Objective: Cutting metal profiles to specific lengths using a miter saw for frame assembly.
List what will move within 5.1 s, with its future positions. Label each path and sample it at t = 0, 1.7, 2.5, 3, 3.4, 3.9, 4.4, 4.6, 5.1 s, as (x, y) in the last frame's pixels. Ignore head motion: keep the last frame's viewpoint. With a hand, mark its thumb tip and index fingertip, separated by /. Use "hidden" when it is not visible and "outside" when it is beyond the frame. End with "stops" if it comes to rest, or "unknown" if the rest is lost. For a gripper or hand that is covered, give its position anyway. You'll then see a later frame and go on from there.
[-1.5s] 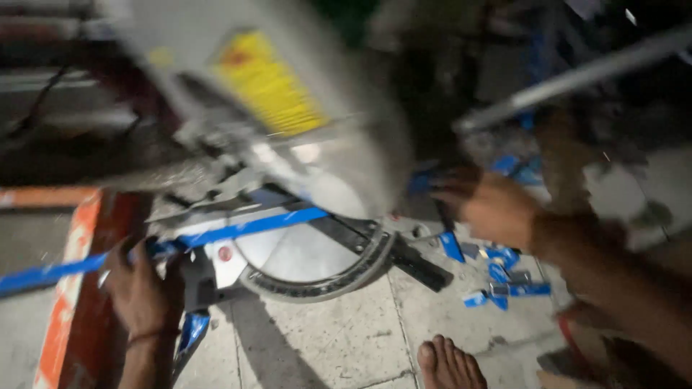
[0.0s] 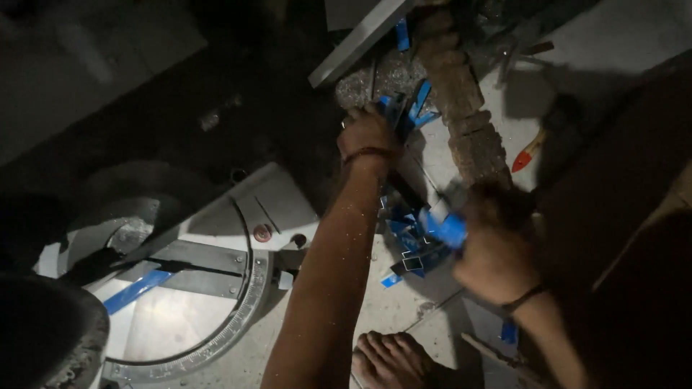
long aluminium profile with blue film: (132, 293) (132, 293) (132, 293) outside outside outside outside outside outside
grey DCA miter saw head: (45, 330) (45, 330) (45, 330) (45, 330) (45, 330) (45, 330) (45, 330) (45, 330) (87, 218)
bunch of short blue profile pieces: (443, 227) hidden outside stops
left hand: (382, 127)/(372, 117) outside outside outside outside outside outside outside outside
right hand: (462, 262)/(466, 249) outside outside (384, 306)/(382, 303) outside/(327, 388) (311, 388)/(326, 385) (302, 388)/(320, 385) outside (308, 388)/(325, 382)

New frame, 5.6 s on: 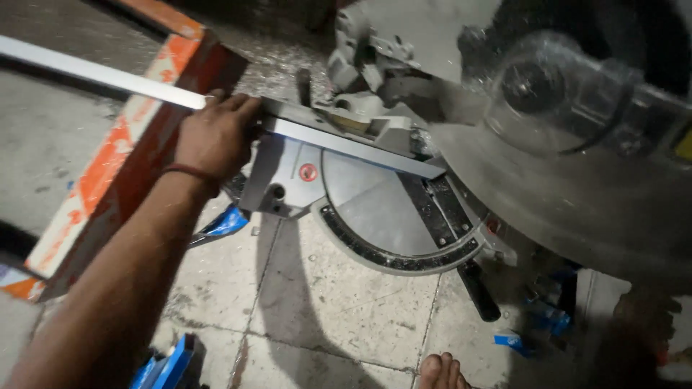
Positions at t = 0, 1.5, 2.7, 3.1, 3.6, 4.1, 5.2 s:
long aluminium profile with blue film: (225, 108) (211, 103) (198, 99) (220, 107) (245, 118) (250, 113) (261, 116)
grey DCA miter saw head: (562, 135) (556, 166) (600, 139) (615, 128) (606, 134) (595, 145) (552, 172)
left hand: (258, 128)/(260, 115) (253, 134)/(253, 107) (254, 130)/(238, 134) (255, 142)/(235, 118) (278, 147)/(258, 120) (277, 139)/(257, 123) (272, 136)/(256, 116)
right hand: (429, 361)/(436, 361) (432, 363)/(436, 366) (427, 383)/(437, 373) (435, 381)/(436, 380) (434, 369)/(432, 376) (433, 368)/(432, 373) (419, 355)/(425, 351)

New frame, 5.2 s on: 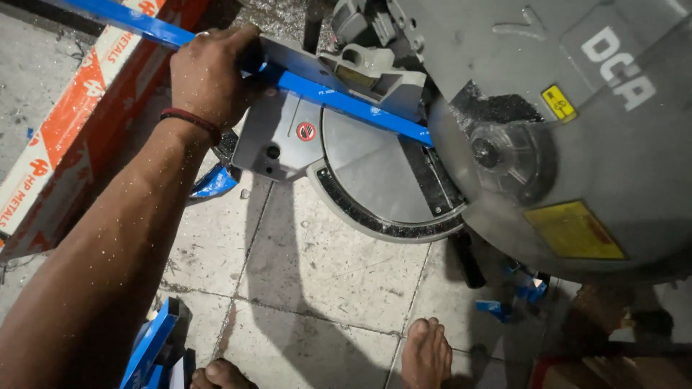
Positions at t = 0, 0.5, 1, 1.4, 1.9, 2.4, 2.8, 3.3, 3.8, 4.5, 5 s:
long aluminium profile with blue film: (251, 67) (231, 56) (237, 57) (204, 51) (249, 68) (248, 69) (268, 77) (265, 80) (246, 75) (262, 82) (268, 84)
grey DCA miter saw head: (557, 135) (560, 136) (538, 146) (604, 135) (637, 122) stops
small blue profile offcut: hidden hidden hidden hidden (477, 182) (477, 182) (477, 182) (477, 182) (479, 185) (488, 213) (491, 195)
left hand: (269, 83)/(253, 57) (267, 79)/(253, 53) (268, 89)/(255, 49) (251, 86)/(254, 56) (256, 87)/(231, 48) (273, 84)/(252, 57) (275, 104)/(235, 62) (259, 85)/(259, 35) (269, 96)/(262, 44) (266, 102)/(259, 46) (268, 96)/(258, 65)
right hand: (407, 315)/(411, 312) (408, 316)/(412, 313) (416, 318)/(419, 315) (410, 335)/(415, 328) (422, 337)/(427, 332) (421, 335)/(427, 331) (431, 329)/(429, 327) (421, 332)/(424, 332) (420, 278)/(429, 262) (514, 224)/(503, 224) (492, 207)/(495, 189)

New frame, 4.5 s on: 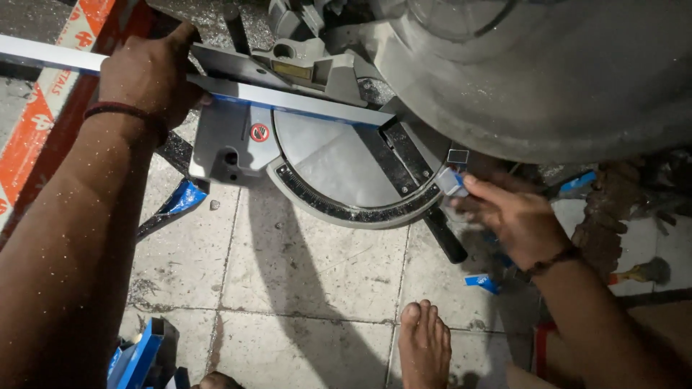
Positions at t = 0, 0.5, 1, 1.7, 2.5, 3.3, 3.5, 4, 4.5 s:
long aluminium profile with blue film: (200, 83) (209, 85) (226, 83) (200, 75) (223, 75) (239, 82) (238, 80) (170, 59) (153, 54)
grey DCA miter saw head: (535, 59) (535, 59) (535, 59) (535, 59) (534, 59) (613, 41) (626, 28) (511, 25) (477, 63)
small blue profile offcut: (452, 180) (456, 164) (521, 259) hidden hidden hidden hidden hidden hidden
left hand: (208, 103)/(190, 49) (211, 96)/(194, 68) (214, 90)/(198, 58) (209, 86)/(196, 66) (223, 82)/(197, 66) (220, 87)/(182, 64) (216, 81)/(183, 62) (209, 77)/(192, 58) (217, 82)/(189, 58)
right hand: (466, 182)/(458, 184) (451, 172)/(450, 154) (535, 267)/(528, 248) (409, 295)/(412, 302) (418, 295)/(419, 302) (423, 298)/(421, 306) (426, 296)/(426, 302) (415, 300)/(406, 313) (409, 299)/(403, 311)

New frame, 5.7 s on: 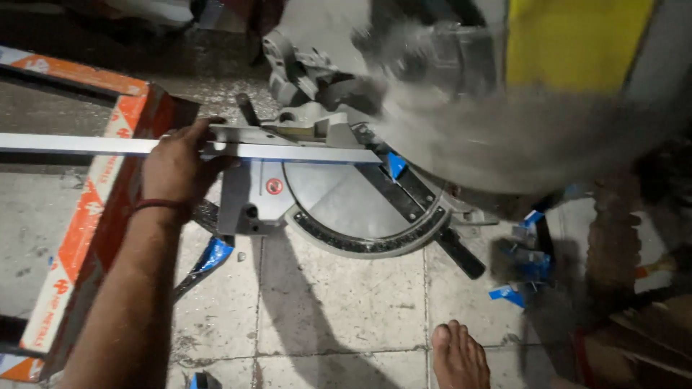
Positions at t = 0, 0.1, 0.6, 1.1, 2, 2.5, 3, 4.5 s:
long aluminium profile with blue film: (192, 149) (205, 149) (235, 164) (228, 156) (227, 152) (216, 150) (192, 149) (162, 147)
grey DCA miter saw head: (519, 81) (520, 74) (513, 88) (508, 99) (503, 108) (503, 118) (486, 133) (460, 137)
left hand: (232, 161)/(219, 126) (219, 153)/(206, 123) (266, 173)/(253, 158) (231, 166)/(206, 143) (236, 159)/(221, 150) (229, 159)/(210, 147) (230, 165)/(205, 144) (217, 161)/(198, 140)
right hand: (437, 331)/(439, 343) (444, 331)/(444, 342) (439, 327)/(439, 339) (438, 336)/(440, 338) (440, 329)/(440, 336) (436, 330)/(434, 338) (420, 345)/(430, 325) (424, 354)/(428, 333)

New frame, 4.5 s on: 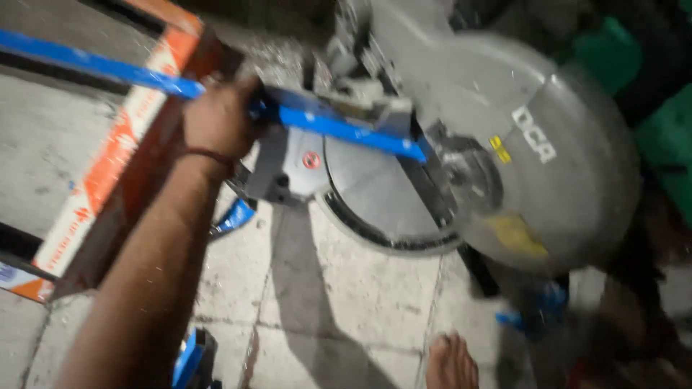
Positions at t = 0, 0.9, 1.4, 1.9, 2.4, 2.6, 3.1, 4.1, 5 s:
long aluminium profile with blue film: (216, 95) (229, 111) (241, 107) (265, 111) (256, 108) (253, 108) (239, 103) (244, 106) (251, 106)
grey DCA miter saw head: (519, 151) (578, 96) (564, 111) (564, 123) (558, 122) (556, 122) (554, 133) (542, 156) (534, 160)
left hand: (267, 122)/(253, 96) (285, 137)/(266, 115) (278, 128)/(259, 111) (295, 132)/(261, 109) (291, 132)/(261, 107) (289, 128)/(257, 105) (288, 133)/(256, 109) stops
right hand: (431, 360)/(439, 339) (441, 342)/(440, 345) (435, 337)/(439, 334) (443, 330)/(441, 336) (443, 329)/(442, 332) (444, 328)/(443, 332) (434, 333)/(434, 331) (436, 338)/(445, 331) (446, 331)/(447, 332)

